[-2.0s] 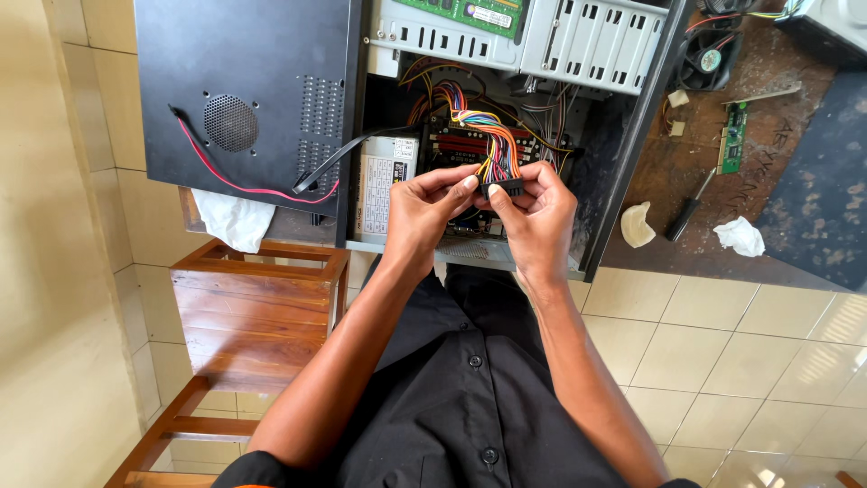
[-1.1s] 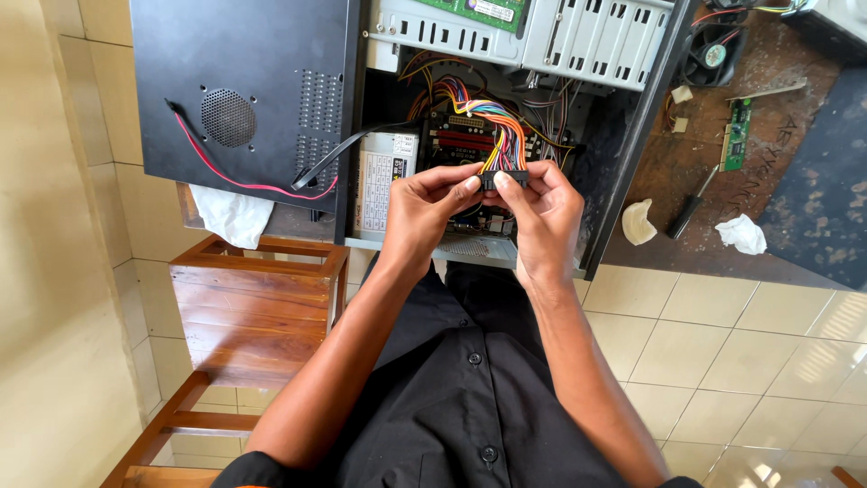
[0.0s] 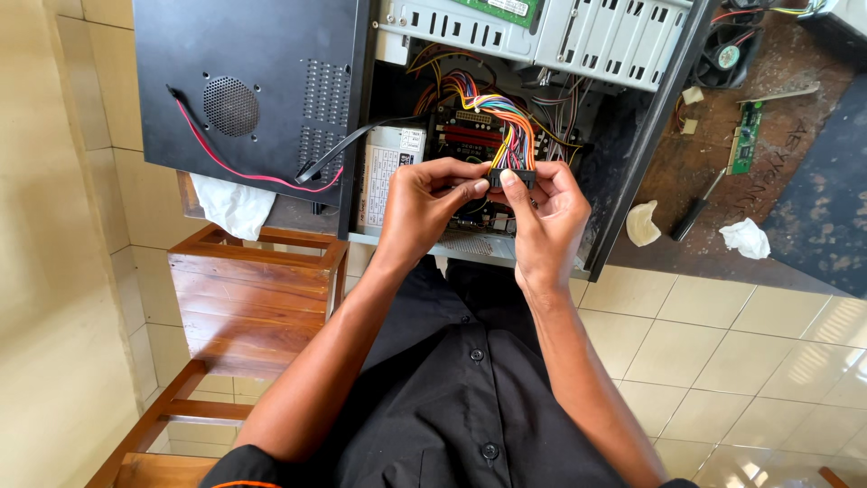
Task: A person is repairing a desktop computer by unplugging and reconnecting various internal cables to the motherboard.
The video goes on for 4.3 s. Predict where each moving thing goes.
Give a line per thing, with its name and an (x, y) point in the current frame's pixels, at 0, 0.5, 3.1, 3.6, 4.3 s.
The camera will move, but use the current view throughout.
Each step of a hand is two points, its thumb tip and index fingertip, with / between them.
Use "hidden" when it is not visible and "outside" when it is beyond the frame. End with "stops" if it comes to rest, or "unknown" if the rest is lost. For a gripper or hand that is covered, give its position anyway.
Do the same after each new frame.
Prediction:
multicolored ATX power cable with black connector: (516, 144) (512, 146) (458, 81) (490, 106) (497, 77)
left hand: (491, 186)/(487, 168) (489, 183)/(488, 166) (450, 109)/(466, 115) (483, 128)/(483, 119) (465, 55)/(471, 64)
right hand: (505, 170)/(514, 167) (499, 176)/(513, 174) (853, 480)/(817, 470) (563, 156)/(560, 120) (498, 112)/(500, 114)

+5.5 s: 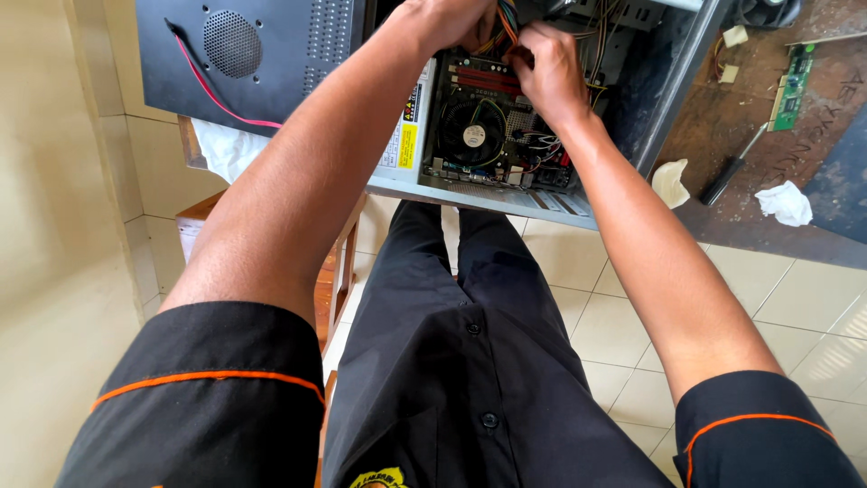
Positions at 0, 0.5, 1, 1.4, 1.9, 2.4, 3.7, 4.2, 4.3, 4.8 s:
multicolored ATX power cable with black connector: (508, 24) (514, 32) (512, 42) (508, 40) (512, 39) (512, 48) (486, 75) stops
right hand: (510, 55)/(516, 55) (510, 60)/(522, 57) (506, 65)/(512, 60) (498, 69)/(500, 66) (497, 66)/(503, 58) (502, 72)/(500, 71) (520, 141)/(512, 126) (515, 84)/(499, 53) (515, 81)/(495, 60) (515, 96)/(499, 68)

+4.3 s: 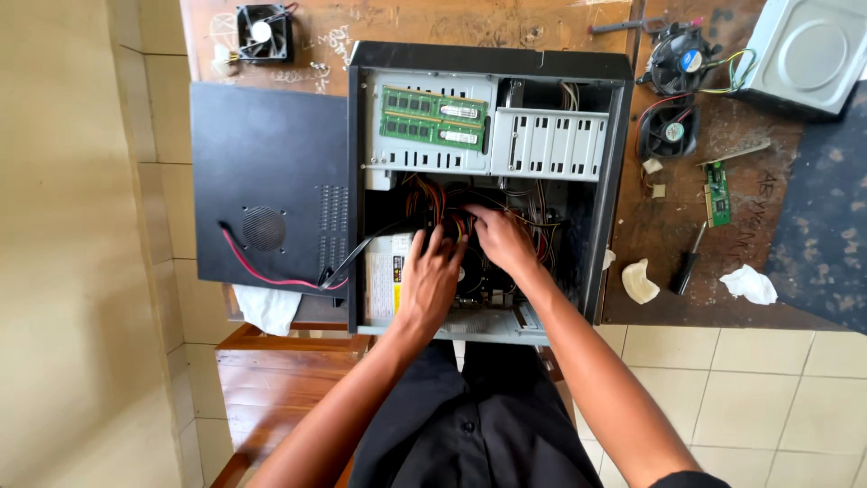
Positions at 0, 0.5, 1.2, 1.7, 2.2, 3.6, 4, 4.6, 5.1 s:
multicolored ATX power cable with black connector: (457, 221) (460, 213) (464, 218) (458, 222) (455, 209) (456, 213) (439, 235) stops
black SATA cable: (356, 251) (356, 251) (356, 251) (356, 251) (356, 251) (356, 251) (356, 251) (405, 292) (331, 232)
left hand: (445, 270)/(465, 240) (444, 273)/(468, 230) (457, 224)/(458, 199) (447, 222)/(451, 197) (496, 289)/(497, 287) (498, 304)/(496, 304) (455, 315)/(458, 314) (434, 300)/(424, 268) (321, 233)/(346, 224)
right hand: (478, 220)/(462, 205) (482, 230)/(466, 209) (469, 219)/(463, 205) (457, 214)/(459, 201) (449, 208)/(455, 200) (463, 210)/(460, 199) (435, 232)/(417, 212) (440, 251)/(438, 237) (483, 266)/(479, 245)

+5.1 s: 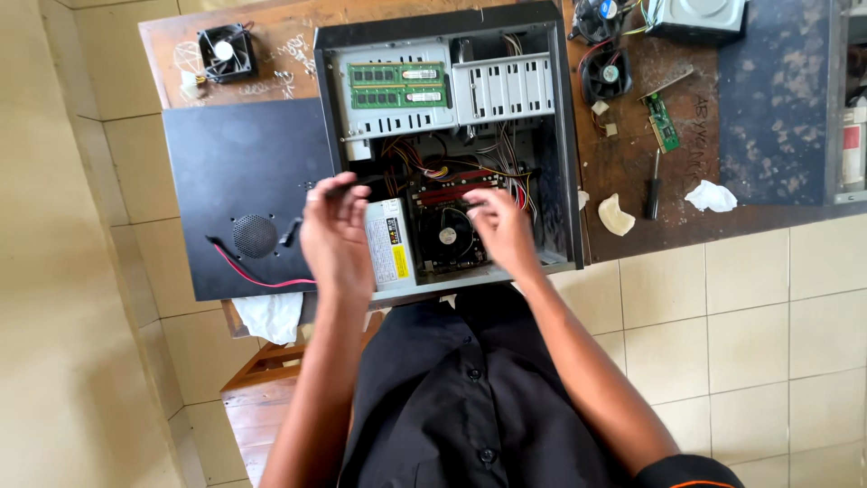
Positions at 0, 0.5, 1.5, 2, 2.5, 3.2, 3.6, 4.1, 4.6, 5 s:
black SATA cable: (329, 195) (348, 205) (360, 216) stops
yellow and black power cable: (490, 169) (482, 168) (472, 169) (411, 168) (348, 184) (471, 162) hidden hidden hidden hidden
striped front-panel ribbon cables: (512, 163) (512, 163) (512, 163) (512, 163) (510, 167) (504, 174) (491, 183) (492, 166) (484, 174) (475, 155)
thin white front-panel wires: (524, 197) (524, 197) (524, 197) (524, 197) (505, 207) (507, 194) (510, 192) (502, 170) (513, 197) (510, 170)
left hand: (321, 195)/(342, 183) (306, 224)/(342, 220) (474, 186)/(480, 178) (440, 199)/(450, 186) (375, 210)/(380, 197) (443, 202)/(448, 194) (513, 172)/(499, 173) (505, 175)/(508, 185) (482, 177)/(494, 174) (483, 164)/(488, 181)
right hand: (473, 214)/(465, 194) (505, 185)/(516, 170) (494, 213)/(498, 165) (469, 234)/(459, 223) (505, 185)/(518, 165) (501, 210)/(489, 195) (488, 238)/(474, 228) (499, 160)/(527, 132) (498, 172)/(491, 157) (508, 196)/(498, 185)

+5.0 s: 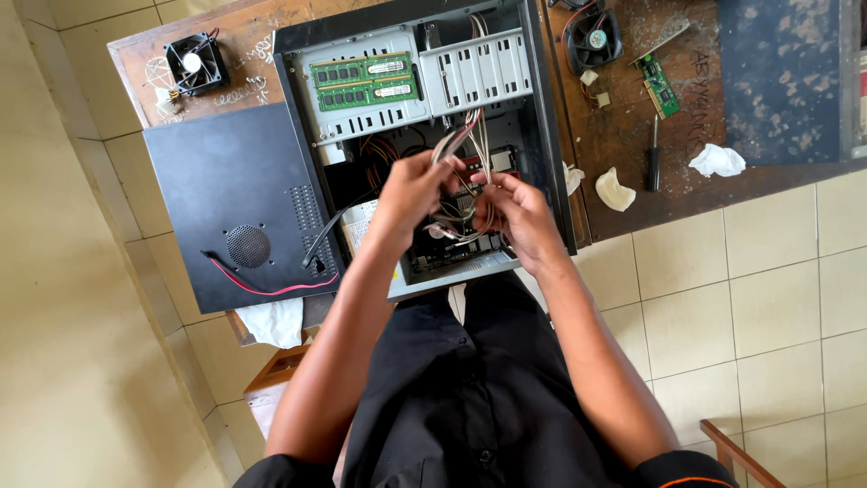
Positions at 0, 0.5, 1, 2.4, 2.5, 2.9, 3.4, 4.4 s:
striped front-panel ribbon cables: (444, 152) (449, 162) (409, 163) (379, 152) stops
thin white front-panel wires: (485, 163) (483, 174) (516, 174) (487, 180) (484, 181) (453, 176) (473, 184) (515, 157)
left hand: (454, 160)/(461, 177) (453, 157)/(468, 156) (384, 186)/(398, 179) (510, 221)/(510, 220) (502, 222)/(501, 225) (440, 219)/(445, 220) (478, 233)/(474, 234) (525, 196)/(523, 191)
right hand: (486, 189)/(475, 178) (486, 209)/(474, 197) (538, 225)/(523, 221) (533, 237)/(521, 235) (541, 235)/(528, 234) (545, 254)/(530, 259) (476, 251)/(478, 250) (559, 227)/(551, 232)

